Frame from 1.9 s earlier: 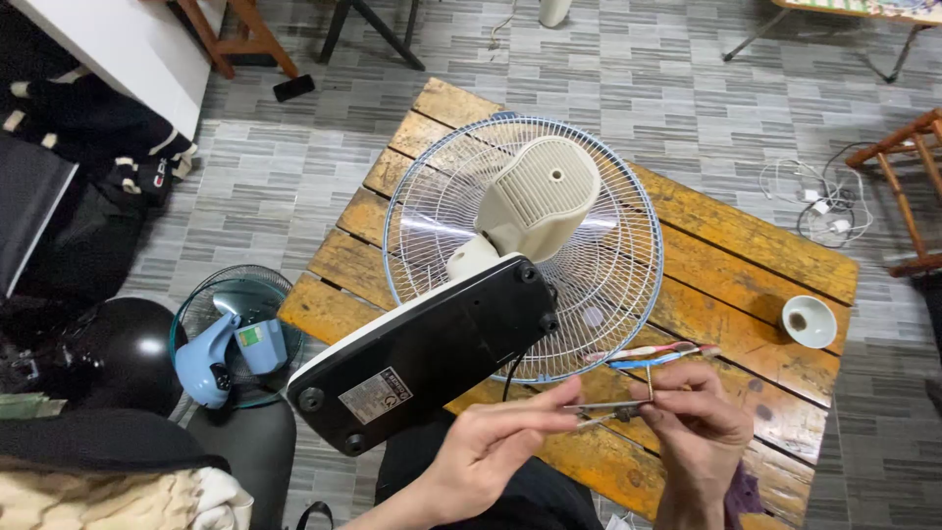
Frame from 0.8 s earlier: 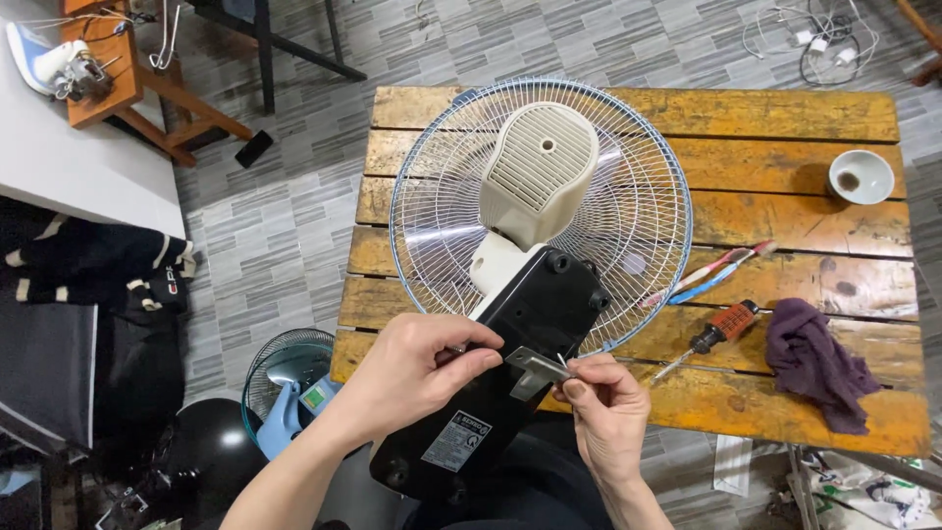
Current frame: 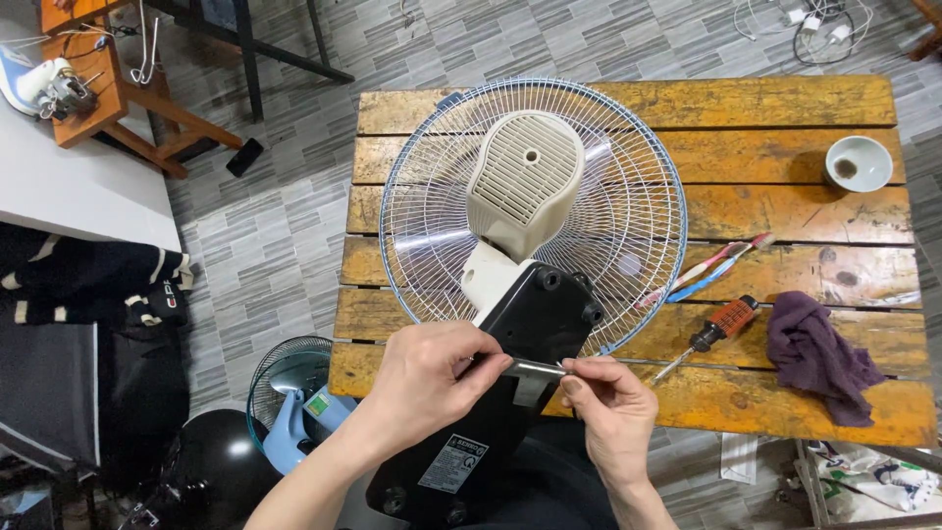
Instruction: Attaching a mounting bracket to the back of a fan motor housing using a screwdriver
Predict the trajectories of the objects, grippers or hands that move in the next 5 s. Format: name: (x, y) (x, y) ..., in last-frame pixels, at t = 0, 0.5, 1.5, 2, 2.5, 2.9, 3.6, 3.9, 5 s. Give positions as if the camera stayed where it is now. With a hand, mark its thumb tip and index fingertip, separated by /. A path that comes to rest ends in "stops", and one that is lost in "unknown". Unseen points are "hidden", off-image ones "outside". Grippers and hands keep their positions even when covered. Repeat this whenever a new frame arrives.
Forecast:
T-shaped metal bracket: (534, 375) (532, 353) (529, 359) (515, 358) (524, 348) (523, 347) (520, 369) (521, 367) hidden
silver screw: hidden hidden hidden (568, 385) (536, 342) (518, 337) hidden hidden hidden
left hand: (508, 354)/(494, 360) (480, 335)/(489, 324) (503, 375)/(517, 335) (507, 385)/(497, 353) (524, 416)/(503, 273) (529, 398)/(511, 274) (530, 397)/(511, 275) (531, 396)/(512, 274) (522, 363)/(502, 262)
right hand: (569, 379)/(576, 370) (560, 369)/(569, 355) (560, 388)/(566, 375) (580, 383)/(587, 392) (544, 350)/(550, 341) (530, 342)/(530, 348) (516, 342)/(515, 344) (517, 355)/(504, 332) (505, 344)/(510, 337)

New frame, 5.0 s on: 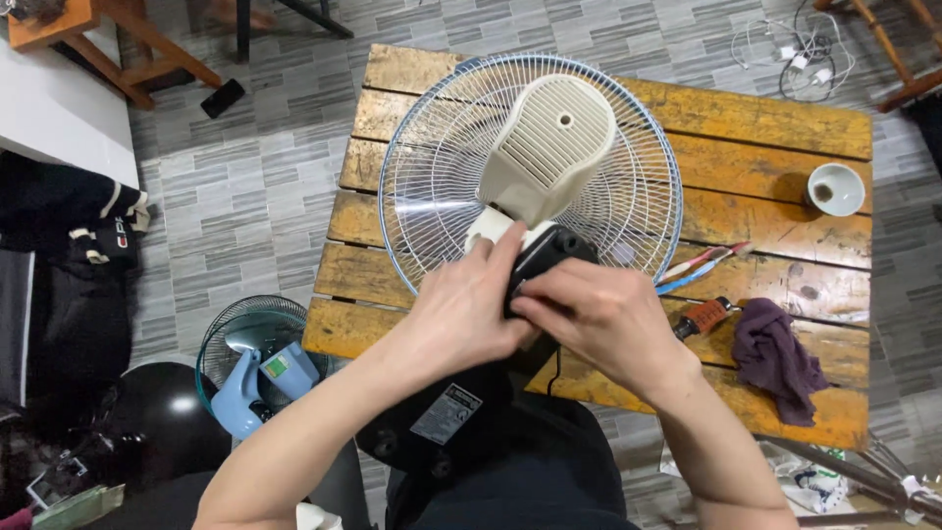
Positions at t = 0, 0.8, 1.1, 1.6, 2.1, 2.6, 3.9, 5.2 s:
orange-handled screwdriver: (689, 324) (689, 324) (689, 324) (677, 327) (733, 434) (703, 436) (689, 416) (685, 407)
left hand: (528, 323)/(519, 222) (517, 315)/(519, 233) (540, 317)/(524, 233) (546, 317)/(523, 240) (550, 312)/(527, 245) (550, 312)/(522, 249) (549, 313)/(518, 255) (544, 312)/(515, 260)
right hand: (518, 300)/(522, 294) (527, 307)/(535, 303) (550, 305)/(555, 276) (679, 340)/(666, 319) (728, 471)/(738, 402) (722, 477)/(725, 430) (699, 446)/(702, 398) (756, 433)/(713, 402)

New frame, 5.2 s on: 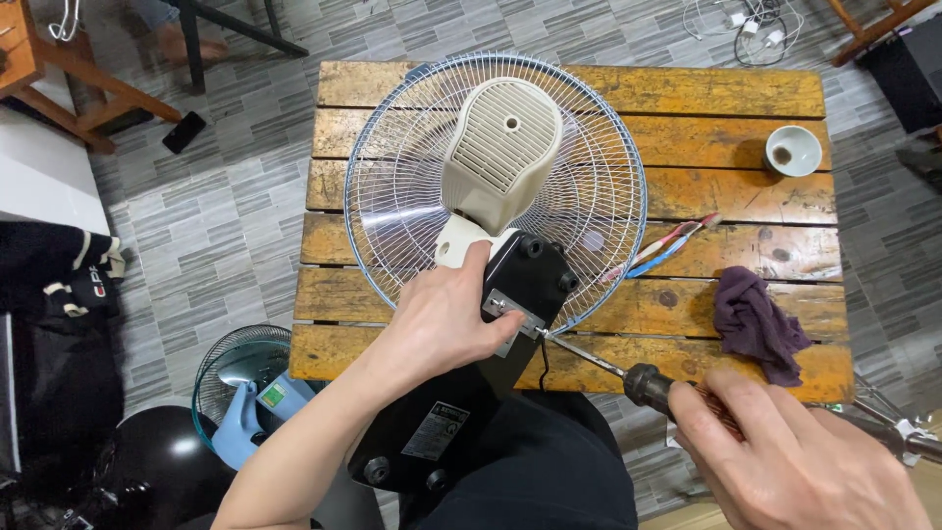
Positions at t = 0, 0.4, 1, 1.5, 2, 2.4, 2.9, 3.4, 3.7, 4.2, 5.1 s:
orange-handled screwdriver: (659, 392) (656, 393) (655, 382) (662, 388) (660, 387) (655, 393) (738, 377) (576, 336) (563, 334) (573, 328) (674, 423)
left hand: (516, 313)/(482, 264) (517, 315)/(482, 264) (515, 313)/(483, 260) (516, 313)/(487, 258) (516, 314)/(486, 259) (515, 313)/(486, 258) (522, 313)/(488, 236) (528, 316)/(477, 215) (518, 319)/(480, 216) (536, 322)/(466, 218) (517, 322)/(483, 241)
right hand: (730, 408)/(685, 383) (668, 431)/(685, 392) (664, 420)/(677, 381) (705, 431)/(696, 380) (688, 453)/(699, 369) (684, 436)/(699, 381) (714, 427)/(709, 344) (539, 337)/(554, 323) (542, 343)/(555, 326) (545, 340)/(563, 324) (699, 483)/(731, 423)

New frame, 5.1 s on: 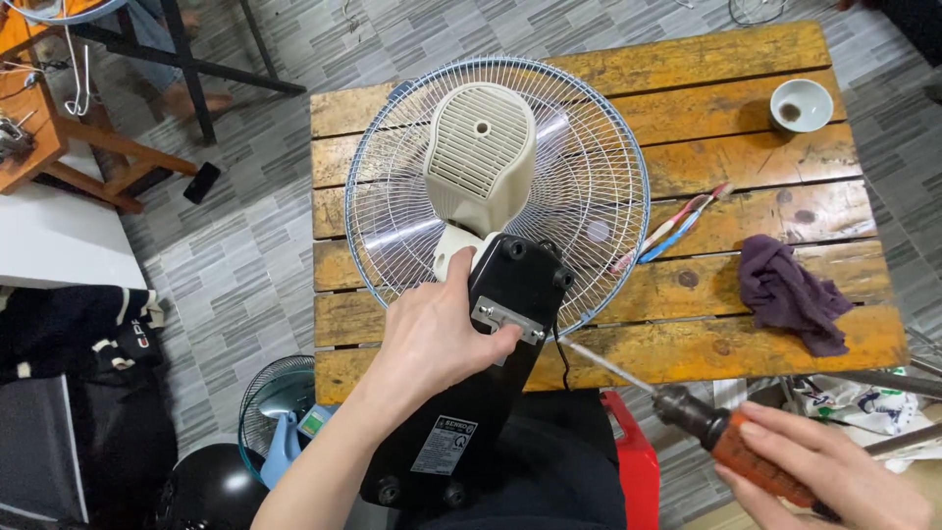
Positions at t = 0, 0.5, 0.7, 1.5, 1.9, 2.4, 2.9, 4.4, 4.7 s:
orange-handled screwdriver: (692, 415) (681, 412) (674, 412) (664, 409) (658, 406) (636, 409) (648, 394) (664, 388) (656, 378)
right hand: (727, 477)/(749, 410) (716, 465)/(735, 409) (706, 443)/(710, 434) (735, 455)/(685, 440) (733, 458)/(680, 439) (701, 450)/(642, 438) (681, 427)/(686, 373) (725, 454)/(729, 383) (702, 424)/(704, 352)

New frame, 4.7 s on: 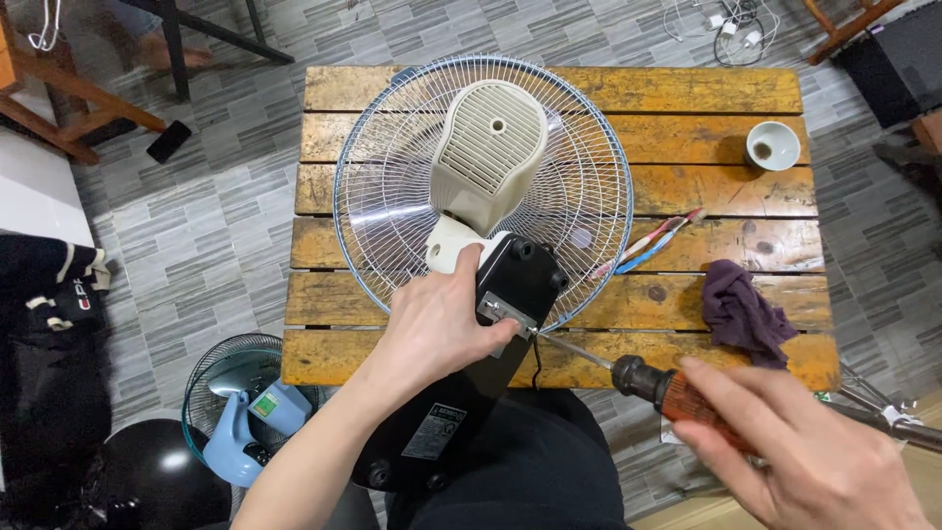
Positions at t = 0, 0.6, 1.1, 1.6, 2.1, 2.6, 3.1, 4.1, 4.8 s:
left hand: (511, 321)/(473, 256) (511, 321)/(473, 259) (511, 321)/(474, 258) (512, 319)/(475, 254) (512, 320)/(476, 253) (510, 319)/(476, 250) (495, 309)/(476, 256) stops
right hand: (681, 426)/(691, 359) (696, 408)/(694, 352) (691, 406)/(715, 339) (723, 431)/(715, 350) (667, 449)/(681, 393) (668, 427)/(680, 376) (686, 416)/(684, 359) (694, 412)/(706, 358) (664, 452)/(692, 395)

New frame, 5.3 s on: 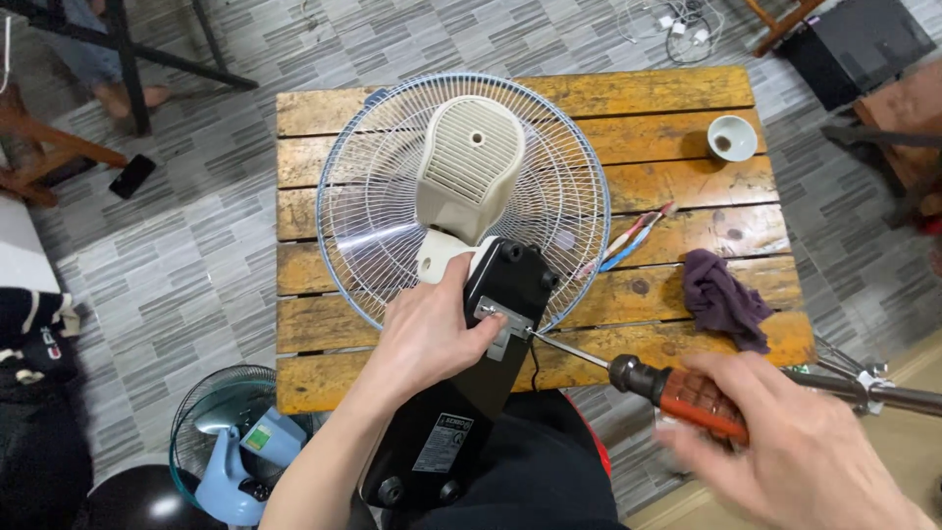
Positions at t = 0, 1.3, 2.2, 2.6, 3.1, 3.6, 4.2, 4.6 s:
orange-handled screwdriver: (640, 378) (638, 353) (621, 355) (626, 354) (621, 355) (615, 352) (598, 349) (617, 343)
right hand: (662, 441)/(692, 360) (682, 364)/(687, 343) (667, 359)/(665, 347) (678, 371)/(674, 347) (671, 365)/(668, 347) (683, 366)/(650, 347) (621, 370)/(633, 330) (683, 395)/(673, 330)

